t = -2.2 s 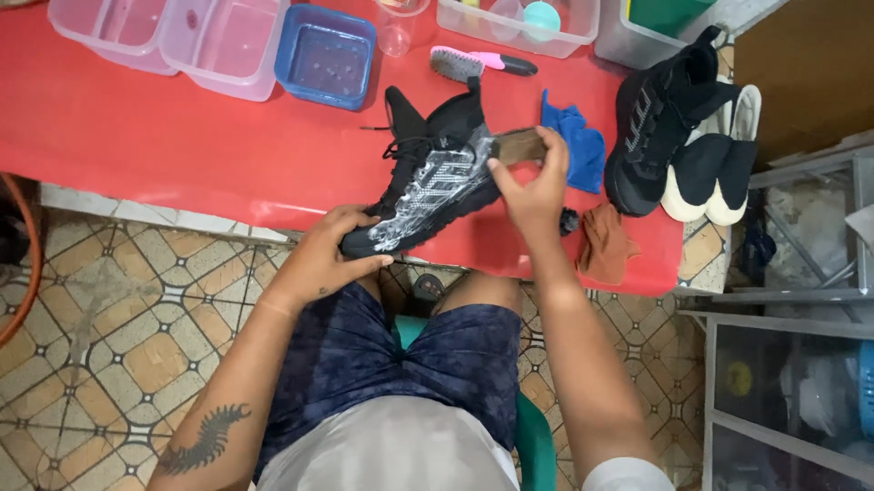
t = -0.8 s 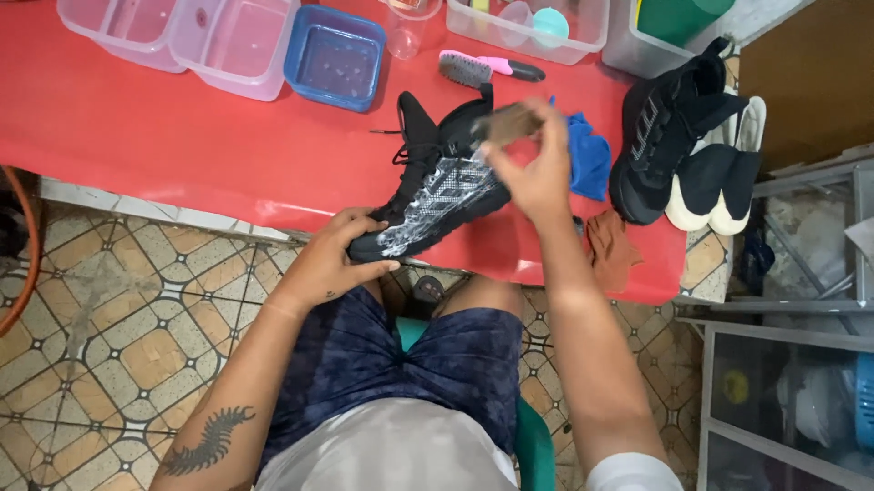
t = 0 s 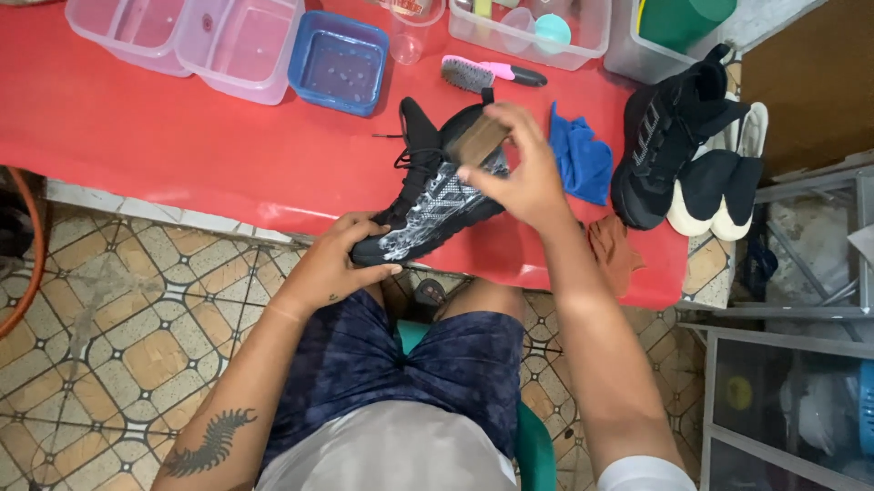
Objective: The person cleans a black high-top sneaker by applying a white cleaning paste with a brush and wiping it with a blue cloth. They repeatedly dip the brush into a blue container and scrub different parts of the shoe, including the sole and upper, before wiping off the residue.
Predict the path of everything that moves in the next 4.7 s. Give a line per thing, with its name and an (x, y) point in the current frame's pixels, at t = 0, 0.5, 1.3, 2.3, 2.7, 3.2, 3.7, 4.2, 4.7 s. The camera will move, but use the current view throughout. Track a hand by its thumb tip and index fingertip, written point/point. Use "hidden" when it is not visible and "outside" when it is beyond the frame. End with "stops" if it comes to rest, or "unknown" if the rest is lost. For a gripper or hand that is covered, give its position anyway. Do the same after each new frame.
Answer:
black high-top sneaker: (438, 191) (438, 189) (441, 189) (443, 187) (443, 183) (434, 177) (430, 181) (424, 178) (418, 178)
wooden shoe brush: (477, 140) (522, 116) (508, 122) (517, 148) (521, 152) (467, 200) (469, 180) (442, 199) (441, 197)
right hand: (461, 162)/(495, 103) (486, 142)/(530, 97) (494, 127)/(522, 106) (509, 155)/(527, 144) (505, 158)/(528, 134) (444, 228)/(478, 178) (439, 217)/(472, 164) (436, 234)/(442, 167) (436, 224)/(445, 164)

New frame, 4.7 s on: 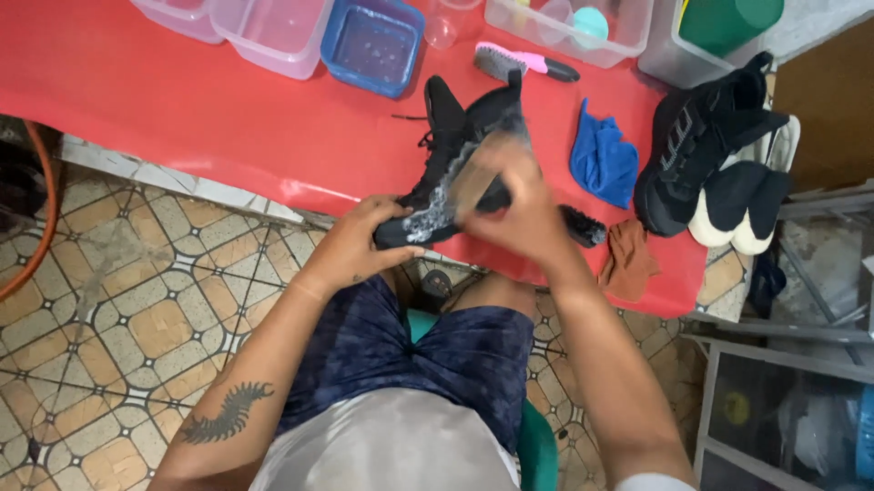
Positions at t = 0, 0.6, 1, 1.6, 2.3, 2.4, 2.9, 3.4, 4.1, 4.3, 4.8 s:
black high-top sneaker: (451, 164) (466, 146) (470, 166) (481, 173) (482, 164) (478, 165) (465, 162) (466, 159) stops
wooden shoe brush: (472, 184) (449, 197) (588, 161) (554, 146) stops
blue cloth: (602, 158) (602, 158) (602, 158) (602, 148) (539, 128) (529, 134) (530, 151) (484, 188) (425, 218) (419, 227) (412, 234)
left hand: (419, 250)/(414, 210) (417, 249)/(413, 209) (421, 250)/(416, 205) (425, 253)/(416, 207) (430, 250)/(420, 204) (428, 248)/(419, 204) (424, 241)/(414, 198) (424, 244)/(415, 200) (415, 243)/(403, 201) (416, 250)/(404, 203) (391, 245)/(396, 204)
right hand: (464, 211)/(481, 151) (446, 224)/(460, 157) (615, 162)/(600, 162) (600, 150)/(609, 134) (562, 131)/(570, 116) (539, 133)/(543, 110) (505, 169)/(522, 138) (462, 217)/(473, 191) (425, 251)/(416, 224) (413, 242)/(412, 203) (408, 229)/(414, 211)

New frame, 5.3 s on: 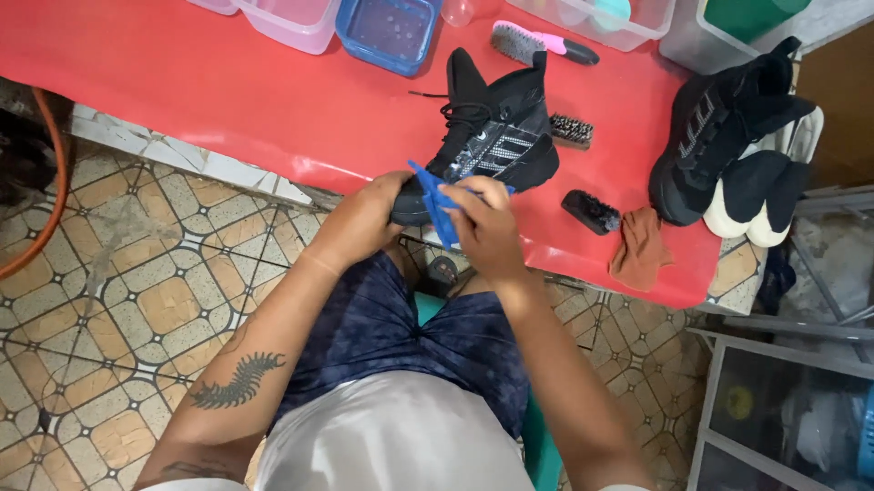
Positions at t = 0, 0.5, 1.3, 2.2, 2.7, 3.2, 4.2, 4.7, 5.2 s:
blue cloth: (440, 203) (422, 203) (419, 198) (456, 159) (471, 143) (499, 159) (480, 166) (476, 165) (505, 168)
right hand: (448, 206)/(442, 187) (408, 211)/(402, 177) (422, 203)/(421, 159) (469, 182)/(466, 152) (484, 163)/(477, 141) (519, 155)/(515, 140) (491, 182)/(478, 142) (489, 176)/(479, 142) (521, 170)/(526, 139)

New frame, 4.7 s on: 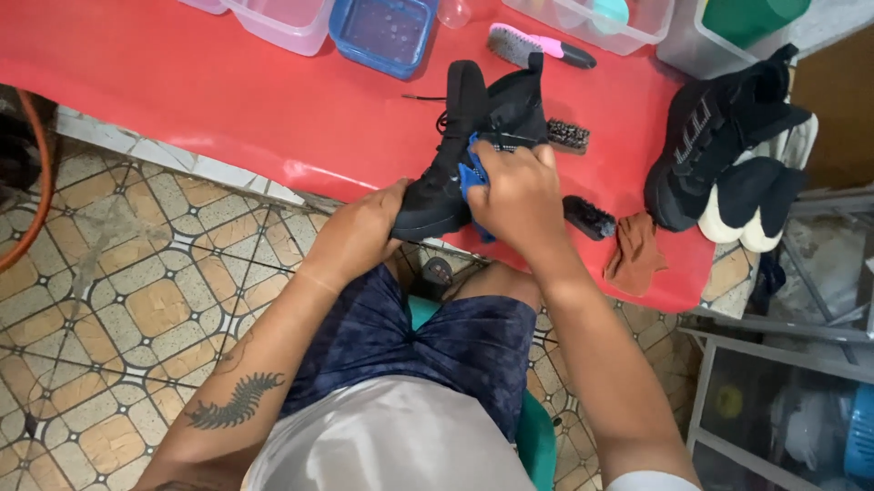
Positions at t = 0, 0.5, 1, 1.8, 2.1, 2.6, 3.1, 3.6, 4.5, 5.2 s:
blue cloth: (472, 173) (501, 177) (472, 173) (461, 200) (457, 211) (482, 199) (470, 225) (472, 200) (507, 181) (519, 166)
left hand: (397, 241)/(405, 182) (398, 236)/(407, 182) (398, 238)/(407, 184) (395, 241)/(406, 184) (398, 243)/(406, 187) (396, 243)/(411, 190) (396, 247)/(411, 191) (393, 250)/(412, 193) (393, 246)/(416, 191) (398, 242)/(419, 193)
right hand: (485, 184)/(475, 150) (517, 179)/(523, 148) (491, 177)/(472, 133) (477, 209)/(450, 182) (473, 215)/(451, 187) (503, 204)/(491, 172) (485, 204)/(475, 186) (491, 198)/(485, 165) (528, 178)/(518, 152) (534, 173)/(515, 150)

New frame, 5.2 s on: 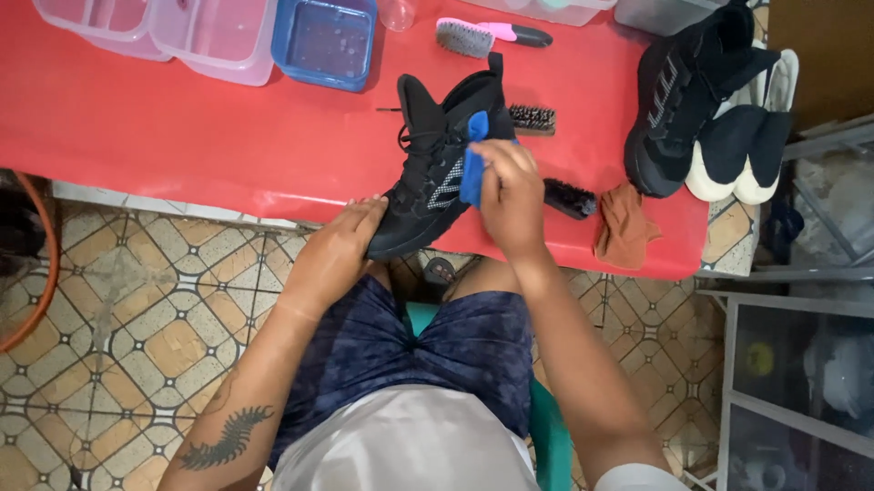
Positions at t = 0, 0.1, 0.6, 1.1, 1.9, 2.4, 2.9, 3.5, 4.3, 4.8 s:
black high-top sneaker: (438, 161) (441, 159) (434, 154) (453, 160) (449, 170) (462, 169) (462, 169) (470, 160) (457, 155) (452, 167)
blue cloth: (474, 161) (463, 176) (477, 129) (537, 109) (493, 69) (603, 118) (537, 137) (413, 235) (412, 204) (545, 159)
left hand: (371, 255)/(383, 204) (372, 253)/(384, 202) (374, 243)/(389, 195) (372, 246)/(394, 201) (372, 249)/(396, 202) (370, 247)/(399, 202) (375, 239)/(401, 193) (372, 244)/(395, 191) (377, 242)/(375, 175) (369, 247)/(371, 180)
right hand: (491, 165)/(466, 146) (481, 175)/(453, 158) (489, 155)/(499, 124) (552, 139)/(550, 108) (511, 107)/(508, 70) (609, 138)/(618, 105) (521, 173)/(525, 150) (449, 242)/(423, 224) (428, 234)/(409, 213) (568, 172)/(568, 146)

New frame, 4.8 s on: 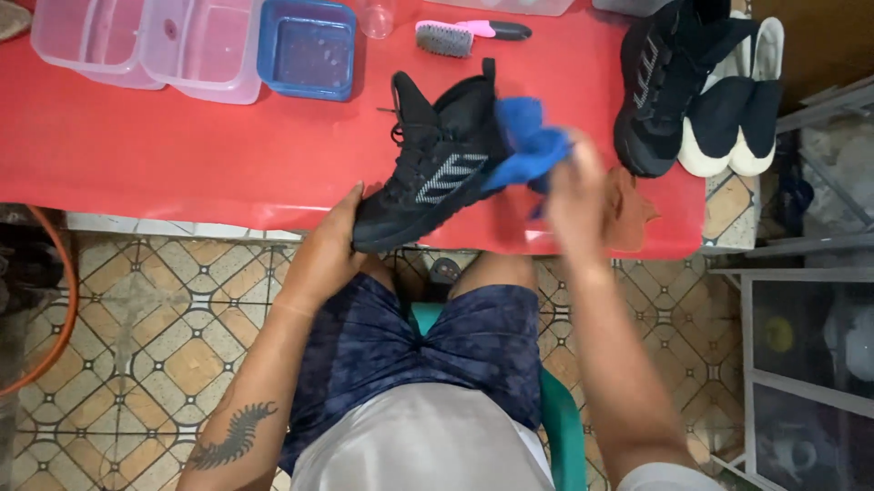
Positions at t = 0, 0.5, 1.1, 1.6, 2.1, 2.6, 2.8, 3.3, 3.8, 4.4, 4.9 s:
black high-top sneaker: (437, 164) (426, 157) (431, 183) (449, 168) (448, 167) (466, 131) (469, 118) (437, 107) stops
wooden shoe brush: (520, 112) (520, 112) (520, 112) (520, 112) (536, 101) (614, 145) (632, 155) (408, 66) (268, 40) (304, 75) (338, 108)
blue cloth: (526, 147) (591, 130) stops
left hand: (365, 248)/(361, 183) (378, 242)/(339, 189) (368, 242)/(353, 215) (404, 262)/(396, 235) (447, 280)/(395, 223) (481, 240)/(428, 190) (481, 234)/(432, 181) (360, 170)/(325, 146) (356, 172)/(319, 147) (366, 182)/(323, 148) (360, 181)/(321, 152)
right hand: (551, 158)/(548, 133) (475, 204)/(498, 166) (455, 230)/(491, 188) (539, 122)/(559, 87) (538, 126)/(560, 108) (620, 160)/(636, 147) (651, 163)/(646, 152) (423, 102)/(448, 44) (302, 61)/(281, 35) outside (355, 119)/(376, 89)

